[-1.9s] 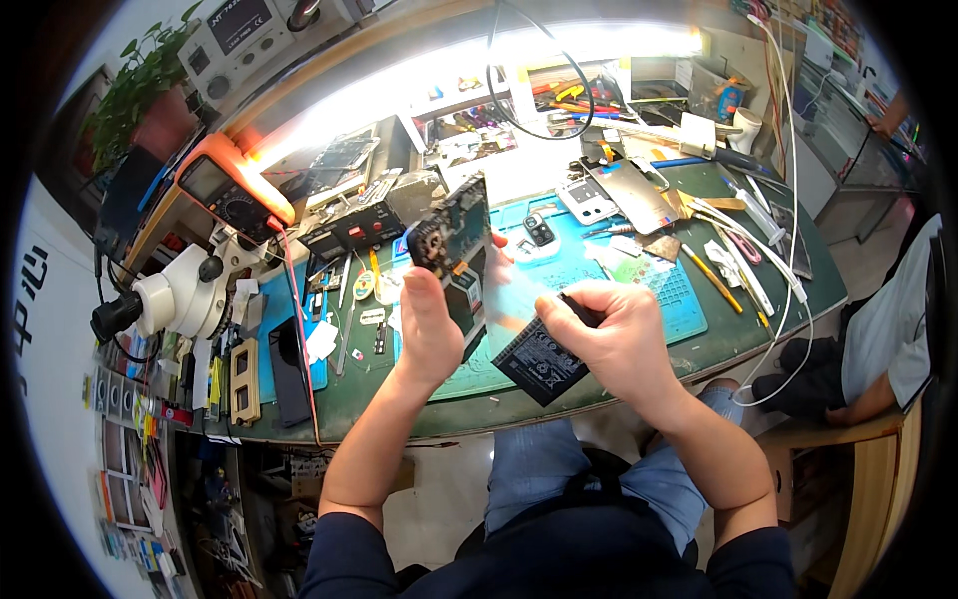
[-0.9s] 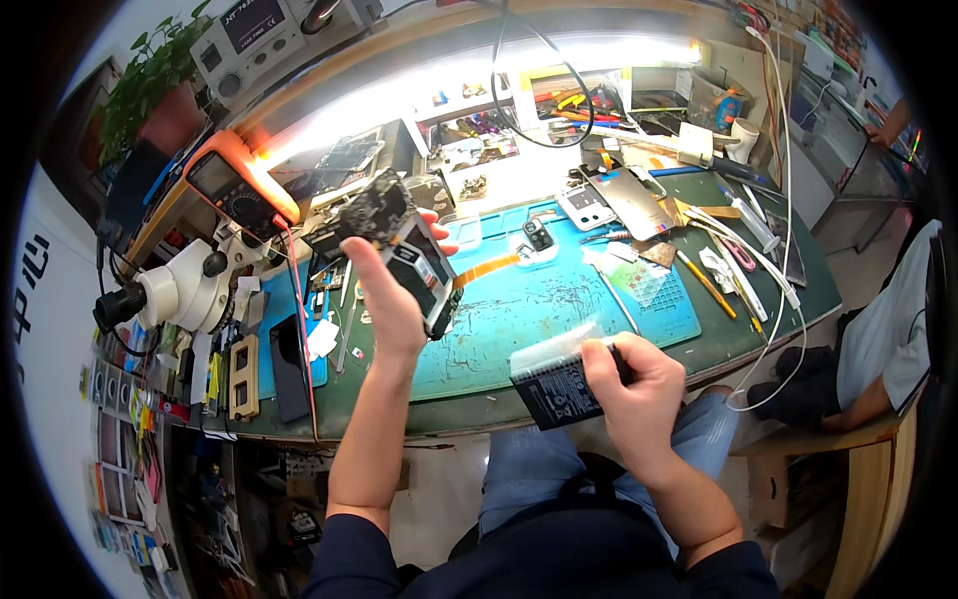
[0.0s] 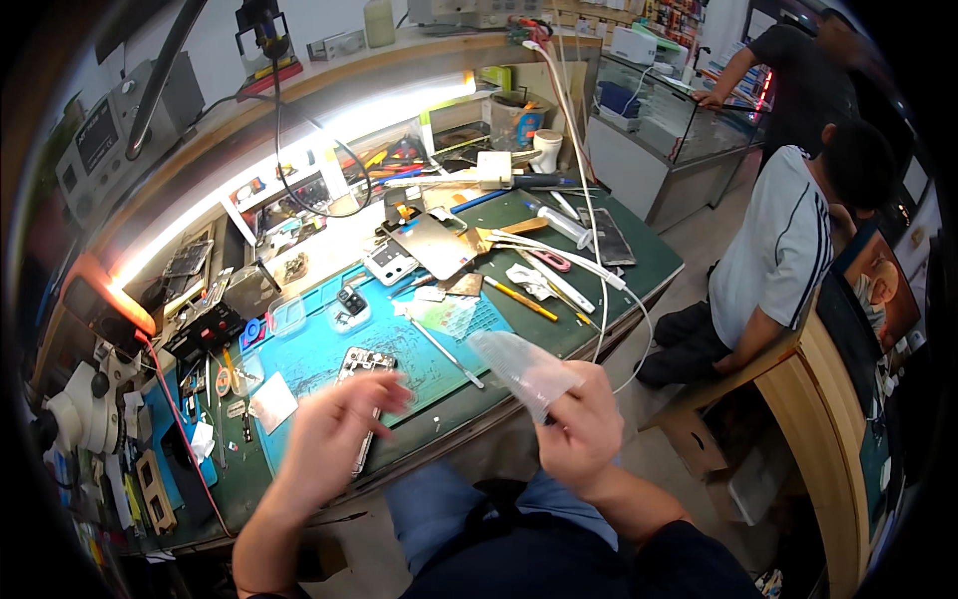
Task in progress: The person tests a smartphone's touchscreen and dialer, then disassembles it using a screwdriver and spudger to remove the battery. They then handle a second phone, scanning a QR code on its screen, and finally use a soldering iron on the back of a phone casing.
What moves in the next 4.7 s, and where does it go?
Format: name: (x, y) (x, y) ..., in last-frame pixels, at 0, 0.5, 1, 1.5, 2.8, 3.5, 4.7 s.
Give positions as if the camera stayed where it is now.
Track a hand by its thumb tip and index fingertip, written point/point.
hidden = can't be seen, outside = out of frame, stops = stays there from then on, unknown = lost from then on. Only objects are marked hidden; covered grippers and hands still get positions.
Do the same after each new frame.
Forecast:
black phone battery: (542, 385) (507, 398) (493, 387) (488, 390) (513, 446) (477, 402) (536, 285)
left hand: (371, 386)/(387, 379) (461, 394)/(494, 383) (472, 390)/(482, 378) (471, 395)/(477, 377) (498, 454)/(512, 460) (468, 429)/(487, 412) (456, 482)/(439, 418)
right hand: (533, 408)/(528, 385) (517, 430)/(509, 410) (546, 430)/(543, 392) (534, 389)/(544, 369) (504, 443)/(496, 432) (500, 355)/(487, 337) (560, 299)/(552, 279)

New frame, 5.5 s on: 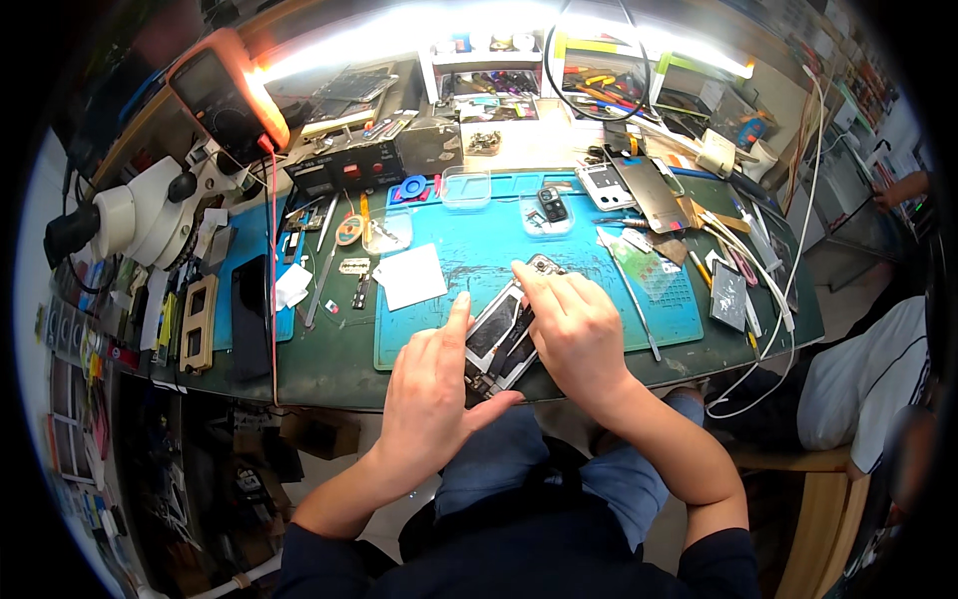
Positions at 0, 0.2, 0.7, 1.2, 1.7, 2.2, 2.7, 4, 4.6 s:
phone chassis with circuit board: (506, 331) (505, 330) (519, 328) (491, 310) (533, 259) (533, 247) (515, 251) (505, 249) (504, 250)
phone display panel with flex cable: hidden hidden hidden hidden (534, 270) (532, 257) (515, 257) (505, 256) (504, 257)
slim silver craft knife: (633, 304) (633, 304) (633, 304) (628, 269) (728, 254) hidden hidden hidden hidden
small thin white pry card: (636, 240) (636, 240) (636, 240) (636, 240) (636, 240) (613, 240) (585, 241) (569, 255) (554, 249)
left hand: (508, 398)/(463, 295) (509, 398)/(464, 297) (503, 409)/(471, 313) (426, 355)/(433, 316) (446, 231)/(465, 207) (470, 215)/(490, 186) (476, 230)/(472, 188) (468, 231)/(460, 188) (464, 231)/(461, 195)
right hand: (541, 314)/(521, 268) (523, 335)/(505, 289) (571, 328)/(570, 295) (653, 310)/(648, 287) (737, 293)/(738, 273) (637, 251)/(646, 244) (596, 251)/(603, 235) (582, 265)/(588, 253) (569, 258)/(575, 249)

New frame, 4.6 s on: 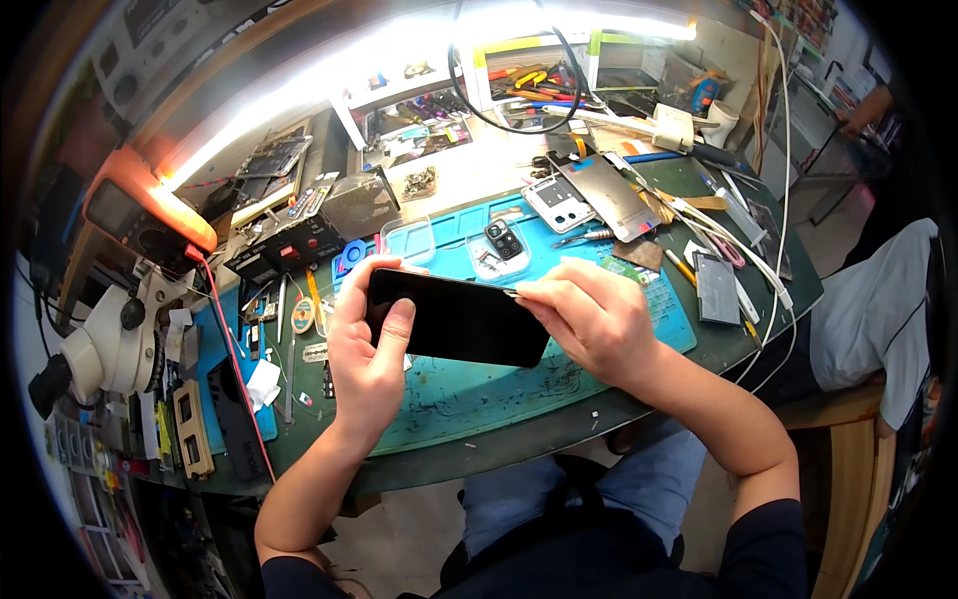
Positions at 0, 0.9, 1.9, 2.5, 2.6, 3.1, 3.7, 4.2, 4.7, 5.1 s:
phone chassis with circuit board: (458, 308) (469, 314) (455, 342) (461, 332) (465, 326) (458, 320) (468, 290) (469, 292) (505, 293) (516, 296)
phone display panel with flex cable: (458, 319) (468, 328) (450, 349) (451, 343) (453, 335) (441, 329) (447, 300) (447, 301) (487, 298) (492, 293)
small thin white pry card: (512, 294) (519, 325) hidden (609, 291) stops
left hand: (409, 303)/(397, 263) (451, 322)/(375, 237) (458, 362)/(367, 273) (443, 353)/(375, 253) (449, 355)/(374, 257) (469, 386)/(432, 288) (482, 381)/(461, 294) (479, 387)/(458, 299) (521, 380)/(492, 297) (513, 387)/(508, 294)
right hand: (530, 302)/(534, 292) (531, 337)/(534, 320) (526, 375)/(526, 360) (518, 406)/(510, 330) (507, 417)/(493, 334) (498, 401)/(480, 324) (489, 374)/(489, 296) (487, 379)/(485, 302) (510, 358)/(504, 287) (526, 340)/(516, 270)

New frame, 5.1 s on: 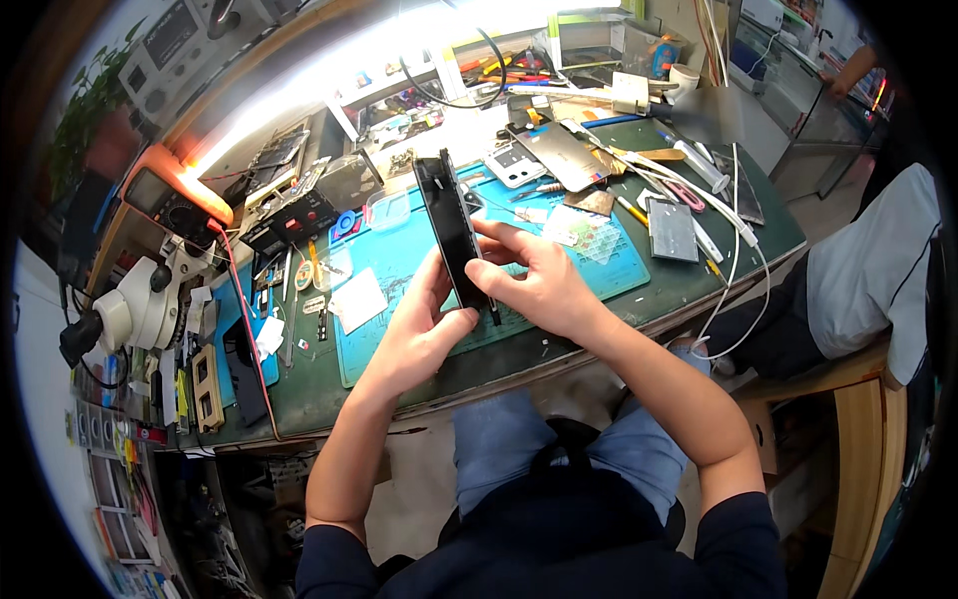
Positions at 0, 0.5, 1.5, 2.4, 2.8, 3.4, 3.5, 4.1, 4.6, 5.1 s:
phone chassis with circuit board: (469, 237) (482, 225) (460, 240) (500, 214) (561, 177) (495, 229) (478, 230) (355, 285) (338, 294) (338, 294)
phone display panel with flex cable: (448, 235) (434, 246) (411, 266) (406, 286) (404, 284) (368, 314) (343, 325) (277, 373) (273, 364) (316, 309)
left hand: (469, 316)/(465, 238) (447, 301)/(451, 251) (415, 235)/(437, 234) (403, 237)/(413, 207) (386, 253)/(378, 212) (338, 308)/(317, 265) (301, 329)/(281, 287) (271, 460)/(220, 360) (288, 443)/(233, 343) (256, 387)/(298, 304)
right hand: (474, 269)/(473, 219) (492, 246)/(474, 233) (487, 295)/(475, 239) (531, 226)/(492, 228) (605, 186)/(542, 173) (529, 218)/(522, 231) (509, 211)/(514, 213) (378, 269)/(386, 271) (350, 318)/(348, 309) (411, 255)/(409, 229)

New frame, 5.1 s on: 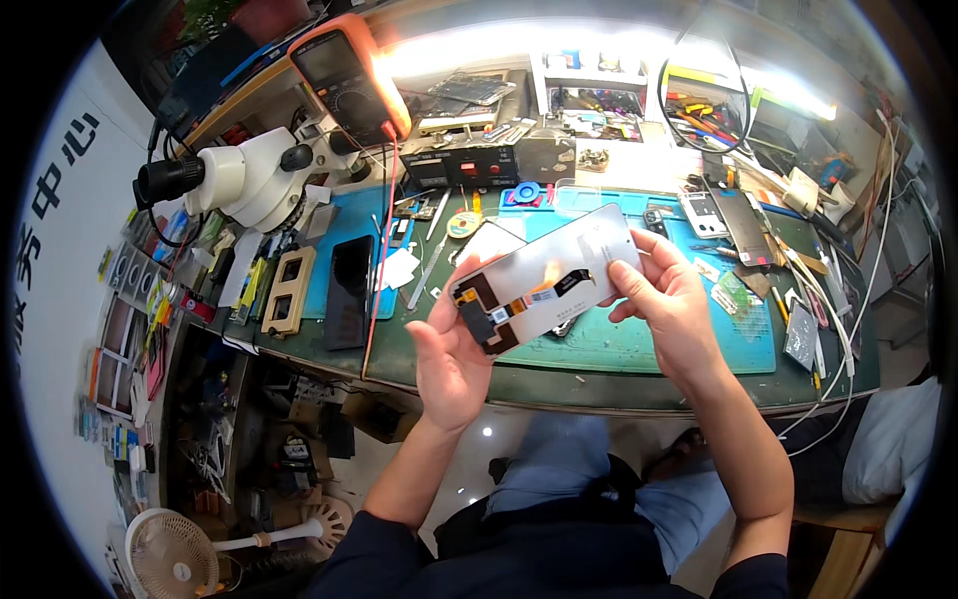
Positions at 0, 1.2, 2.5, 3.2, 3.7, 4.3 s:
phone display panel with flex cable: (545, 280) (674, 301) (642, 317) (665, 314) stops
working black smartphone: (349, 292) (297, 298) (563, 269) (555, 282) (647, 330) (663, 341)
left hand: (399, 326)/(473, 255) (301, 342)/(297, 306) (559, 365)/(550, 271) (548, 367)/(535, 286) (594, 360)/(630, 335) (614, 377)/(643, 344)
right hand: (620, 264)/(612, 233) (683, 260)/(672, 247) (672, 271)/(675, 257) (688, 270)/(690, 251) (697, 269)/(707, 197) (710, 265)/(715, 213)

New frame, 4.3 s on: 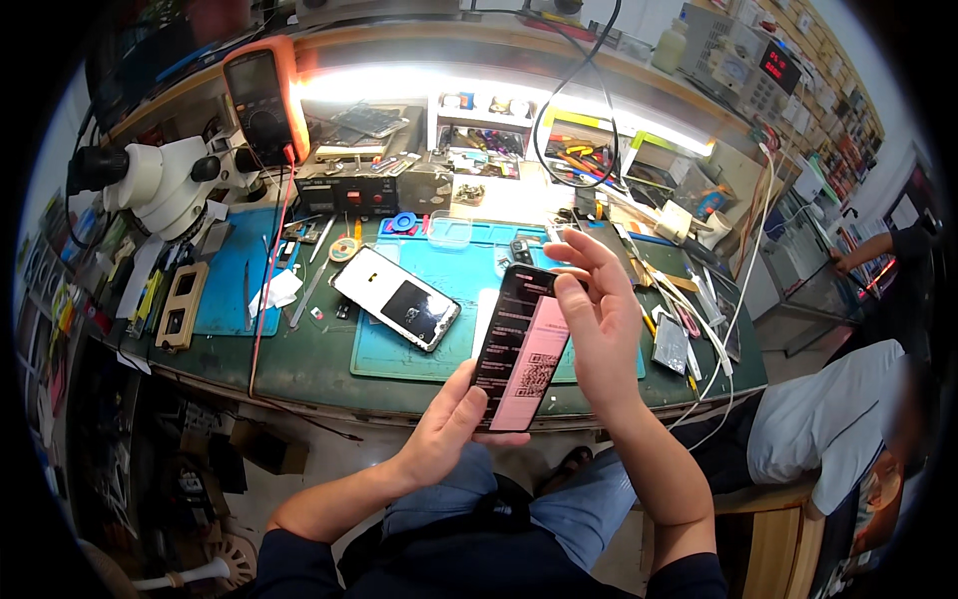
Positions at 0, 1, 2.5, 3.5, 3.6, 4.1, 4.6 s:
working black smartphone: (522, 350) (531, 360) (514, 354) (492, 416) (496, 417) (499, 417) (502, 404)
left hand: (476, 383)/(505, 356) (476, 388)/(512, 365) (464, 379)/(501, 362) (383, 426)/(476, 418) (390, 427)/(482, 418) (395, 430)/(489, 416) (395, 415)/(494, 402)
right hand: (560, 279)/(568, 235) (553, 296)/(560, 258) (574, 311)/(566, 270) (577, 318)/(544, 326) (581, 317)/(548, 327) (583, 315)/(554, 321) (587, 299)/(555, 308)

